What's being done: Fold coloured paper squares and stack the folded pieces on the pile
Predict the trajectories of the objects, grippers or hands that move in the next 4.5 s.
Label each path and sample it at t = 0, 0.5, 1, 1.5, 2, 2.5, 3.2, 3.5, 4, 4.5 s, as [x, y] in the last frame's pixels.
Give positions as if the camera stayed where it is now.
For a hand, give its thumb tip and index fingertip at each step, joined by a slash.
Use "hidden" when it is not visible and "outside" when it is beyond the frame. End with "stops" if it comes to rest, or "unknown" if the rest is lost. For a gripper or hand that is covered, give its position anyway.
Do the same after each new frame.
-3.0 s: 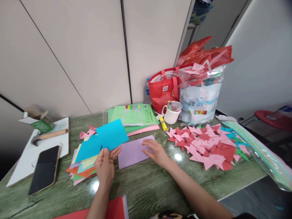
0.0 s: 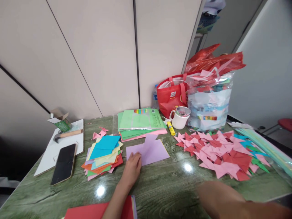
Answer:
purple paper squares: [150, 149] [146, 141] [149, 148] [143, 155] [147, 154] [147, 156] stops
left hand: [140, 160]/[144, 156] [138, 161]/[142, 155] [137, 155]/[134, 145] [140, 155]/[136, 148] [139, 153]/[141, 159] [145, 158]/[144, 162] [145, 158]/[147, 159] [144, 156]/[145, 159] [141, 155]/[142, 152] [141, 155]/[142, 152]

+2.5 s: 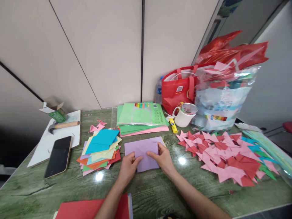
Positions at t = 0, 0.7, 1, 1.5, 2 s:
left hand: [144, 157]/[143, 160] [144, 157]/[145, 157] [143, 156]/[143, 158] [140, 154]/[141, 150] [139, 153]/[141, 150]

